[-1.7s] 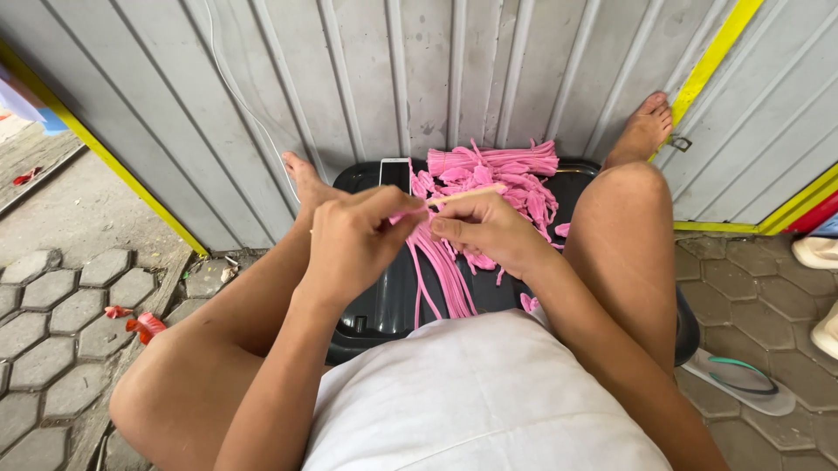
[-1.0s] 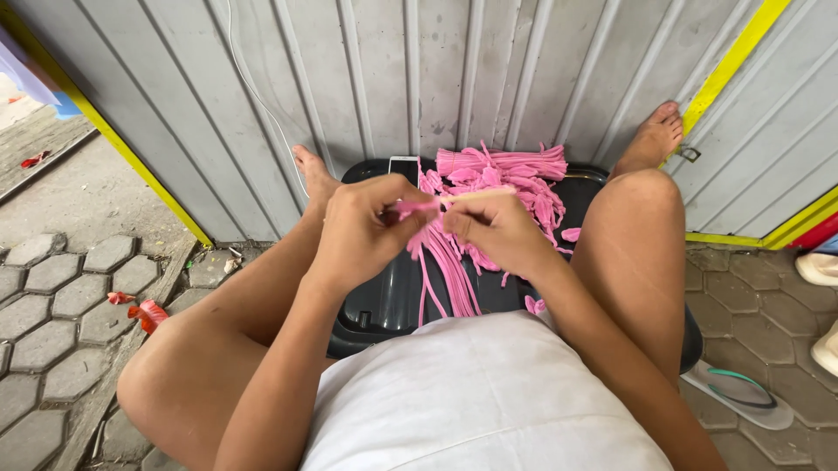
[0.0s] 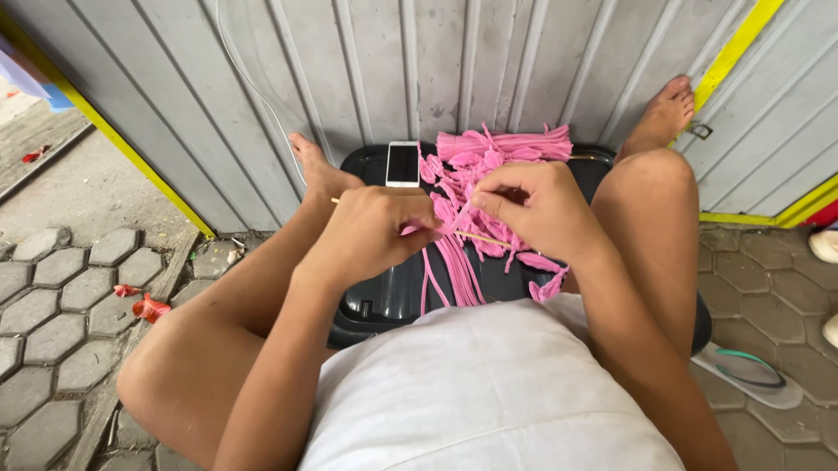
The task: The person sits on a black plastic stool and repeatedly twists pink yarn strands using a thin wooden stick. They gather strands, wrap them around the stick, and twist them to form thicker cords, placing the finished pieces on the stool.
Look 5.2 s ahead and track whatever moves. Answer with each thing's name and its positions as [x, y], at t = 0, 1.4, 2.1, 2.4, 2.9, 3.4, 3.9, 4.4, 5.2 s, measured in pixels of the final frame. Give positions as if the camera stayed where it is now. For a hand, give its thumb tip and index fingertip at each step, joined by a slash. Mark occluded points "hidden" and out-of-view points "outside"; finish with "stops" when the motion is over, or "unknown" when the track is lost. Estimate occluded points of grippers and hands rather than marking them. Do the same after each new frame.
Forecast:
thin wooden stick: [422, 222] [435, 212] [404, 228] [418, 217] hidden hidden hidden [433, 206] [436, 178]
small bunch of pink fuzzy strands: [452, 220] [433, 232] [402, 240] [442, 214] [434, 185] [446, 198] [441, 203] [450, 219] [445, 182]
left hand: [429, 235]/[428, 235] [458, 240]/[451, 234] [408, 233]/[403, 232] [426, 214]/[419, 232] [421, 194]/[424, 197] [428, 194]/[429, 186] [413, 193]/[420, 194] [429, 211]/[438, 210] [428, 196]/[437, 180]
right hand: [478, 198]/[472, 202] [462, 212]/[458, 219] [429, 217]/[432, 216] [453, 210]/[446, 224] [460, 195]/[456, 206] [465, 182]/[464, 174] [473, 177]/[474, 180] [458, 198]/[456, 197] [455, 189]/[452, 184]

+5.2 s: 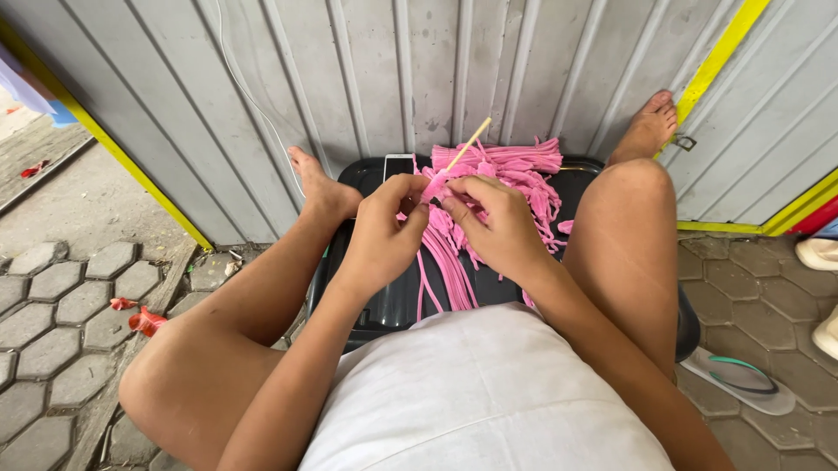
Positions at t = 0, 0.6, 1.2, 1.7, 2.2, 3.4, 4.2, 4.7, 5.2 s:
thin wooden stick: [429, 187] [423, 181] [406, 195] [390, 187] [398, 190] [397, 187] [383, 194] stops
small bunch of pink fuzzy strands: [437, 191] [444, 195] [440, 178] [415, 170] [428, 172] [428, 176] [425, 186] [419, 179] [418, 176]
left hand: [422, 204]/[431, 189] [418, 190]/[425, 200] [429, 189]/[429, 199] [405, 173]/[409, 183] [413, 180]/[412, 191] [414, 178]/[401, 205] [407, 183]/[404, 210] [398, 179]/[398, 206] [403, 175]/[402, 203]
right hand: [447, 198]/[444, 193] [468, 181]/[460, 198] [474, 178]/[477, 179] [457, 197]/[455, 208] [464, 198]/[466, 206] [464, 193]/[469, 217] [453, 197]/[452, 196] [458, 190]/[456, 188] [447, 203]/[449, 205]

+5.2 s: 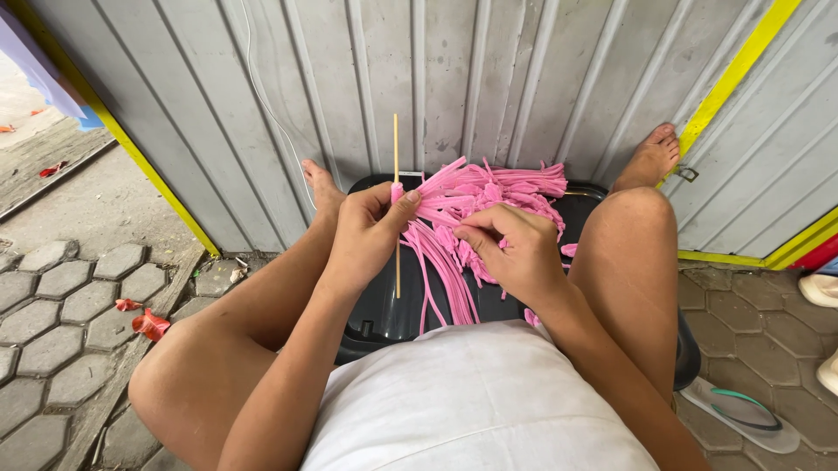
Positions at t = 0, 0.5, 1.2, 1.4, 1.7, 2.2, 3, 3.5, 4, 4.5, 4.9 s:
thin wooden stick: [397, 205] [392, 204] [404, 197] [403, 195] [430, 242] [402, 196] [432, 233] [393, 195] [410, 214] [406, 204] [413, 210]
small bunch of pink fuzzy strands: [433, 196] [427, 197] [432, 211] [428, 218] [443, 247] [428, 215] [443, 247] [410, 216] [427, 229] [423, 219] [421, 224]
left hand: [418, 195]/[416, 221] [412, 200]/[402, 229] [414, 201]/[417, 205] [409, 198]/[413, 210] [434, 247]/[426, 257] [408, 204]/[409, 220] [432, 242]/[425, 255] [395, 197]/[393, 219] [413, 218]/[410, 234] [413, 209]/[406, 224] [421, 217]/[412, 227]
right hand: [461, 223]/[463, 225] [482, 201]/[480, 202] [478, 215]/[470, 215] [481, 215]/[475, 221] [499, 210]/[493, 220] [479, 217]/[471, 223] [490, 204]/[486, 221] [453, 241]/[446, 246] [477, 224]/[469, 238] [476, 213]/[470, 228] [484, 204]/[472, 193]

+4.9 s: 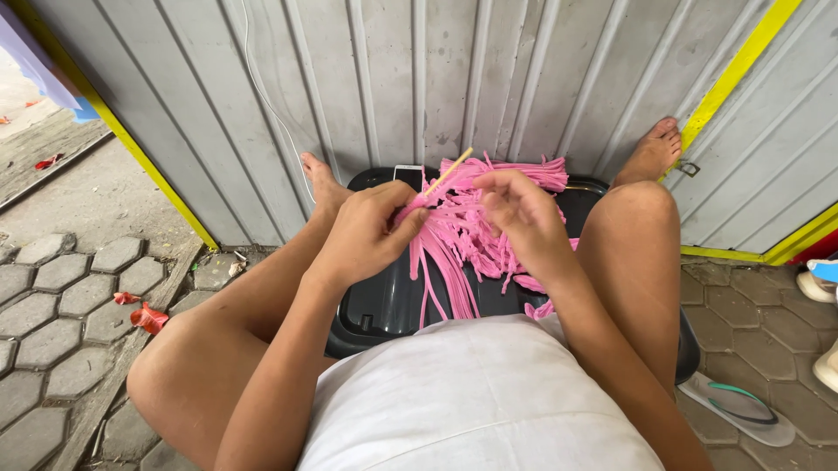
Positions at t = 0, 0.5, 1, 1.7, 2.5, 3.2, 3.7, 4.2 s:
thin wooden stick: [415, 203] [417, 200] [452, 218] [587, 185] [504, 218] [516, 201] [502, 204] [483, 219]
small bunch of pink fuzzy strands: [423, 217] [432, 215] [451, 231] [425, 221] [444, 230] [388, 206] [381, 174] [432, 192]
left hand: [423, 209]/[414, 220] [423, 207]/[422, 214] [460, 225]/[460, 227] [436, 223]/[433, 218] [450, 238]/[455, 227] [385, 203]/[382, 203] [376, 162]/[372, 158] [438, 190]/[430, 184]
right hand: [487, 197]/[475, 186] [478, 202]/[472, 204] [473, 206]/[461, 200] [603, 153]/[585, 164] [470, 227]/[463, 219] [500, 210]/[501, 212] [477, 220]/[473, 212] [448, 224]/[441, 204]

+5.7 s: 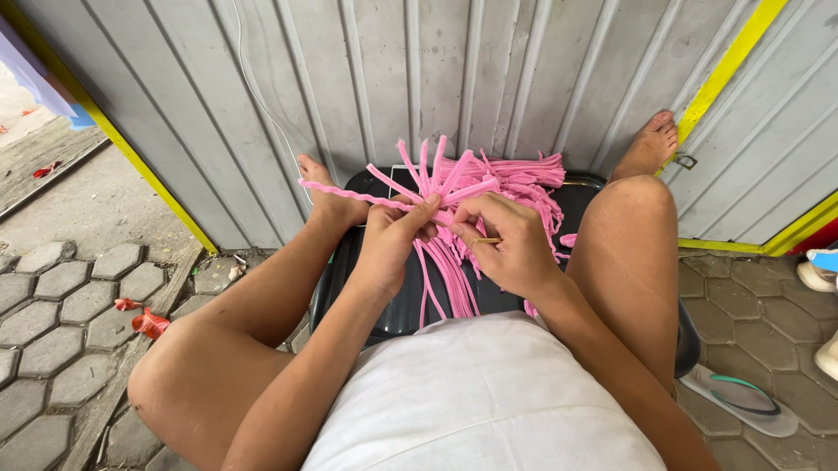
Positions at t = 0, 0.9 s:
thin wooden stick: [490, 241] [587, 180]
right hand: [455, 221]/[451, 219] [570, 161]/[565, 164]

